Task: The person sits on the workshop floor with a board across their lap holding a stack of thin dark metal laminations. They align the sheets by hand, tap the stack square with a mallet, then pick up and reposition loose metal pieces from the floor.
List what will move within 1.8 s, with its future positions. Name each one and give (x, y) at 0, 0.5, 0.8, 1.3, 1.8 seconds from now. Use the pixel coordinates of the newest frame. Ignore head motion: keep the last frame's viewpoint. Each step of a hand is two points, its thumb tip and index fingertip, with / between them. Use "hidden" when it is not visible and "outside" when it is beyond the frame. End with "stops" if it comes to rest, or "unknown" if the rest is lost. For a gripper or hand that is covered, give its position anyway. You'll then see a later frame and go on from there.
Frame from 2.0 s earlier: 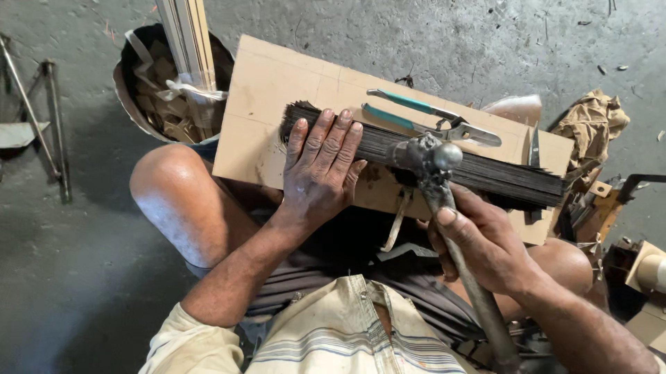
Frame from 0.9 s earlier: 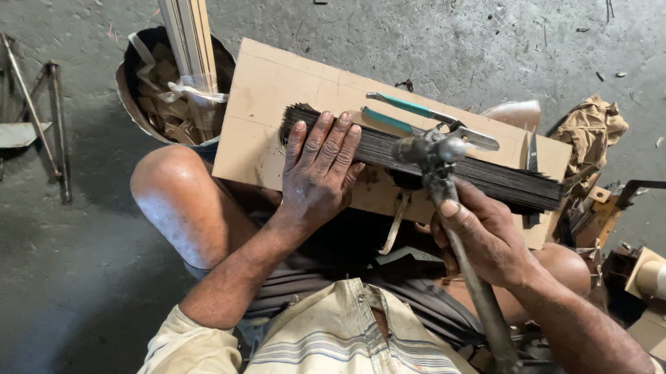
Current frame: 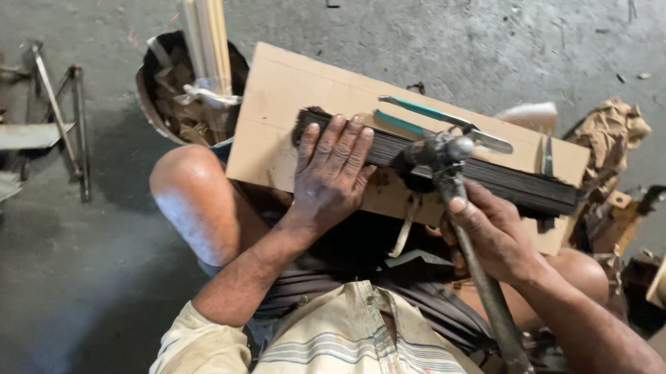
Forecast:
ball-peen hammer: (464, 223) (455, 257) (454, 269) (550, 304) (546, 311)
left hand: (371, 164)/(368, 128) (362, 166)/(358, 131) (354, 166)/(344, 131) (351, 176)/(369, 141) (370, 181)/(382, 142)
right hand: (463, 206)/(443, 194) (446, 232)/(427, 209) (449, 241)/(429, 209) (554, 256)/(529, 237) (549, 267)/(523, 240)

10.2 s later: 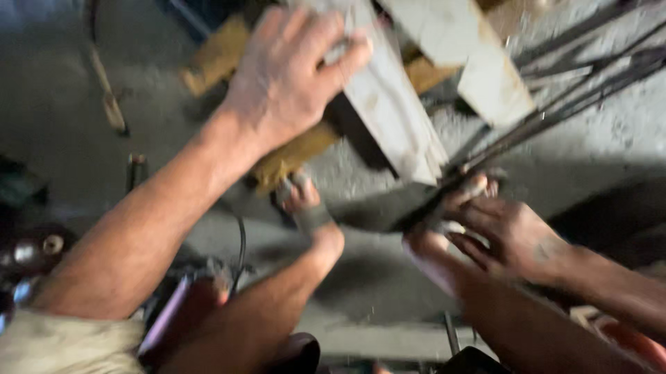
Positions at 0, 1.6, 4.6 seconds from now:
left hand: (353, 63)/(379, 40) (301, 96)/(292, 82) unknown
right hand: (454, 242)/(443, 225) (320, 69)/(301, 22) (393, 85)/(407, 58)

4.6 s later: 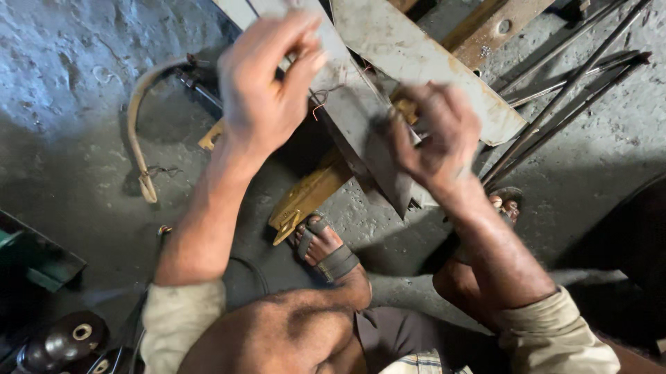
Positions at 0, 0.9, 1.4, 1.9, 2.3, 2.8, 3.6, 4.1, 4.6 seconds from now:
thin stack of notched grey metal laminations: hidden hidden hidden hidden hidden hidden (310, 91) (308, 102) (268, 181)
pale grey angle-cut metal sheet: (421, 60) (399, 43) (470, 50) (564, 60) (536, 43) stops
thin copper tie wire: hidden (346, 85) (346, 83) (323, 110) (355, 77) (400, 31) stops
right hand: (387, 114)/(394, 87) (439, 117)/(449, 28) unknown

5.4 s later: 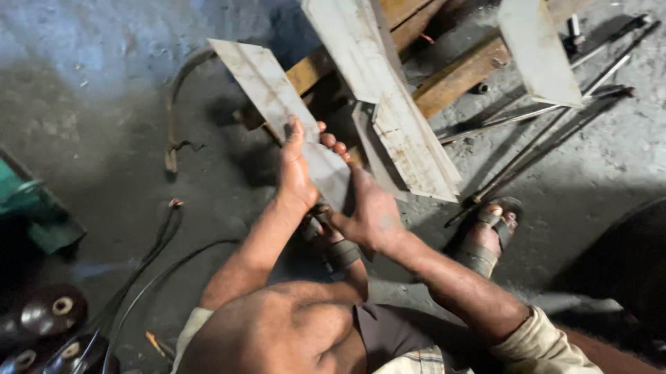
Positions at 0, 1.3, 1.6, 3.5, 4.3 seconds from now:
thick stack of notched grey metal laminations: (380, 88) (383, 87) (377, 93) (482, 146) outside
thin stack of notched grey metal laminations: (293, 125) (284, 136) stops
right hand: (328, 216)/(351, 161) (359, 169)/(427, 101) (367, 161)/(409, 107) (536, 239)/(567, 144) outside

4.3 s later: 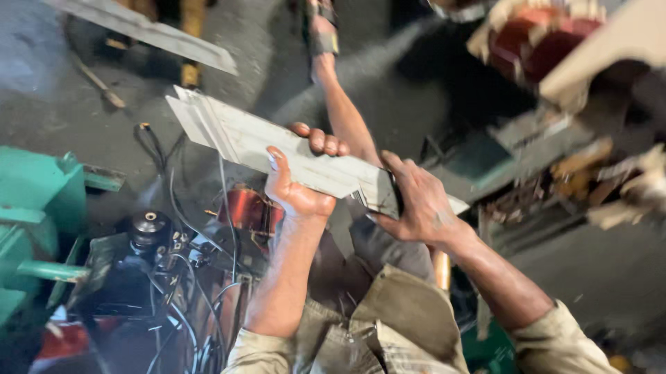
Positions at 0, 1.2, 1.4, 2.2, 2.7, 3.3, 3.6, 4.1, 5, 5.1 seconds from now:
thick stack of notched grey metal laminations: (312, 161) (607, 160) (584, 147) (566, 145) (579, 133) (595, 139) (613, 144) (601, 142) (630, 153) (628, 153)
left hand: (266, 158)/(302, 132) (624, 138)/(628, 132) (602, 126)/(608, 130) (551, 131)/(549, 132) (580, 122)/(570, 136) (569, 183)/(578, 173) (593, 149)/(620, 134) (588, 152)/(604, 134) (609, 161)/(647, 140) (607, 160)/(646, 140)
right hand: (384, 216)/(385, 159) (604, 181)/(623, 159) (585, 167)/(602, 146) (577, 163)/(594, 141) (576, 156)/(604, 132) (588, 158)/(629, 135) (597, 160)/(630, 143) (593, 159)/(619, 144) (620, 163)/(649, 156) (617, 163)/(649, 156)

